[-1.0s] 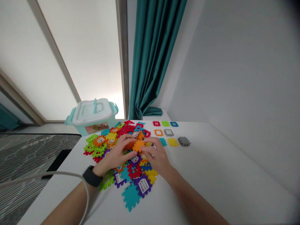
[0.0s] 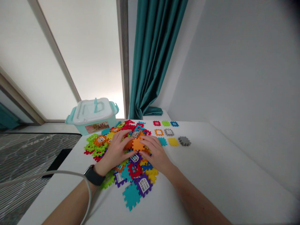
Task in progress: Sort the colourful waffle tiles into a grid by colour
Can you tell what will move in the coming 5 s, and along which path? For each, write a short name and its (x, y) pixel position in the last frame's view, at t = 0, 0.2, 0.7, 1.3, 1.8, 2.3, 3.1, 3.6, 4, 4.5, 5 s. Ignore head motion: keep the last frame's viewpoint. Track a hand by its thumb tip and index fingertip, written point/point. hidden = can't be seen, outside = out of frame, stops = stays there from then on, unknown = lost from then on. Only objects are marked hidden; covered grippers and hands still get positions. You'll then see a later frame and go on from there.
solid orange waffle tile: (138, 145) (138, 144) (138, 145) (147, 146) (173, 155) (184, 162) (199, 149) (195, 142) stops
left hand: (135, 150)/(135, 140) (136, 150)/(135, 140) (137, 151)/(135, 140) (146, 155)/(143, 143) (166, 163)/(167, 154) (177, 169)/(177, 171) (176, 169)/(178, 171) stops
right hand: (141, 151)/(138, 142) (141, 151)/(138, 144) (142, 151)/(139, 144) (149, 153)/(148, 148) (176, 162)/(174, 158) (188, 169)/(183, 163) (202, 162)/(196, 152) (197, 153)/(192, 145) stops

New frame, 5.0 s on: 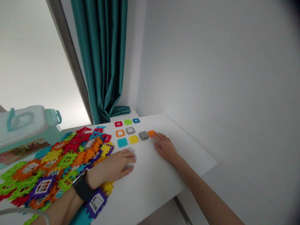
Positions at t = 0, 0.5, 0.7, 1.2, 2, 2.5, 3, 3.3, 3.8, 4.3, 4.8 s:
purple tile with white window: hidden hidden hidden (86, 175) (88, 172) (86, 166) (90, 163) (91, 162) (101, 168) (100, 167) (97, 168)
left hand: (132, 169)/(137, 166) (123, 164)/(127, 160) (108, 163)/(112, 159) (84, 164)/(90, 160) (76, 183)/(83, 171) (76, 176)/(76, 169) (81, 173)/(81, 165) (84, 172)/(84, 165) (93, 176)/(94, 173) (95, 178)/(95, 173) (95, 178)/(95, 173)
right hand: (156, 144)/(151, 136) (142, 159)/(134, 151) (131, 162)/(123, 156) (104, 169)/(98, 168) (100, 168)/(94, 168) (100, 168)/(93, 165) (101, 164)/(94, 162) (102, 162)/(96, 162) (103, 159)/(97, 162) (112, 160)/(104, 164) (106, 164)/(103, 167)

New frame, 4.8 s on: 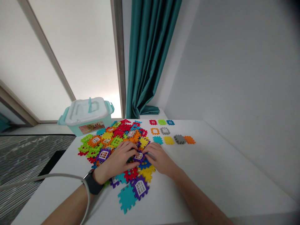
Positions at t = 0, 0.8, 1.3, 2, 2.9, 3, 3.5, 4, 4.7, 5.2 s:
purple tile with white window: (139, 156) (140, 151) (139, 149) (139, 149) (143, 150) (146, 149) (167, 145) (177, 134) (175, 130) (174, 130)
left hand: (138, 163)/(138, 159) (136, 152)/(137, 146) (137, 156)/(136, 144) (137, 156)/(135, 145) (139, 159)/(138, 147) (139, 156)/(139, 147) (154, 158)/(156, 155) (169, 157)/(171, 156) (170, 158)/(169, 158) (169, 159)/(168, 158)
right hand: (146, 155)/(143, 156) (145, 150)/(142, 146) (146, 152)/(142, 147) (144, 156)/(139, 152) (147, 157)/(143, 152) (149, 156)/(146, 152) (171, 151)/(168, 146) (181, 139)/(179, 135) (178, 133)/(175, 131) (182, 136)/(175, 133)

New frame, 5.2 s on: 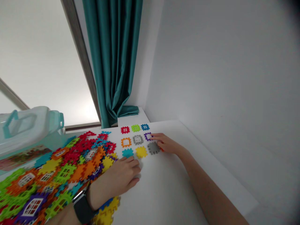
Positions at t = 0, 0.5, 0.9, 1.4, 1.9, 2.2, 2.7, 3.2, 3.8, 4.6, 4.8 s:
orange tile with white window: hidden hidden hidden hidden hidden hidden (97, 187) (97, 187) (97, 187) (89, 183) (87, 184)
left hand: (138, 180)/(138, 178) (138, 180)/(139, 178) (138, 180)/(138, 178) (138, 181)/(138, 178) (128, 174)/(129, 171) (112, 177)/(113, 175) (80, 185)/(87, 181) (71, 186)/(77, 184) (80, 191)/(84, 186) (84, 199)/(83, 175) (83, 198)/(82, 177)
right hand: (157, 142)/(149, 140) (153, 142)/(148, 141) (154, 143)/(148, 141) (153, 144)/(147, 140) (143, 154)/(136, 149) (132, 160)/(124, 157) (109, 172)/(101, 171) (99, 173)/(93, 174) (105, 189)/(98, 185) (96, 190)/(88, 187) (94, 191)/(85, 190)

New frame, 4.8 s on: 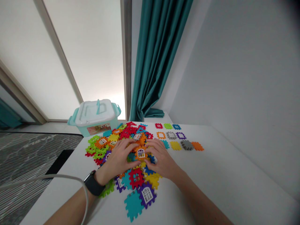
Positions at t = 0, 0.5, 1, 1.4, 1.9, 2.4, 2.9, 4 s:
left hand: (138, 161)/(139, 147) (138, 158)/(138, 145) (139, 155)/(143, 141) (139, 156)/(144, 145) (140, 160)/(143, 148) (139, 156)/(140, 144) (137, 154)/(137, 144) (137, 154)/(138, 143)
right hand: (147, 159)/(144, 155) (148, 152)/(147, 152) (146, 153)/(148, 156) (145, 155)/(145, 157) (145, 153)/(144, 153) (147, 151)/(148, 154) (146, 156)/(141, 150) (149, 154)/(143, 152)

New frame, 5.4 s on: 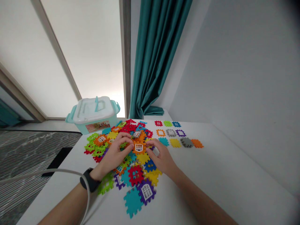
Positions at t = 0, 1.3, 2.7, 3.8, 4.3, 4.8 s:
orange tile with white window: (139, 148) (141, 149) (159, 136) (162, 132) stops
left hand: (132, 143)/(132, 147) (138, 157)/(136, 144) (136, 152)/(139, 148) (160, 148)/(158, 141) stops
right hand: (148, 148)/(146, 147) (143, 156)/(141, 148) (159, 140)/(158, 136) (161, 135)/(161, 132) stops

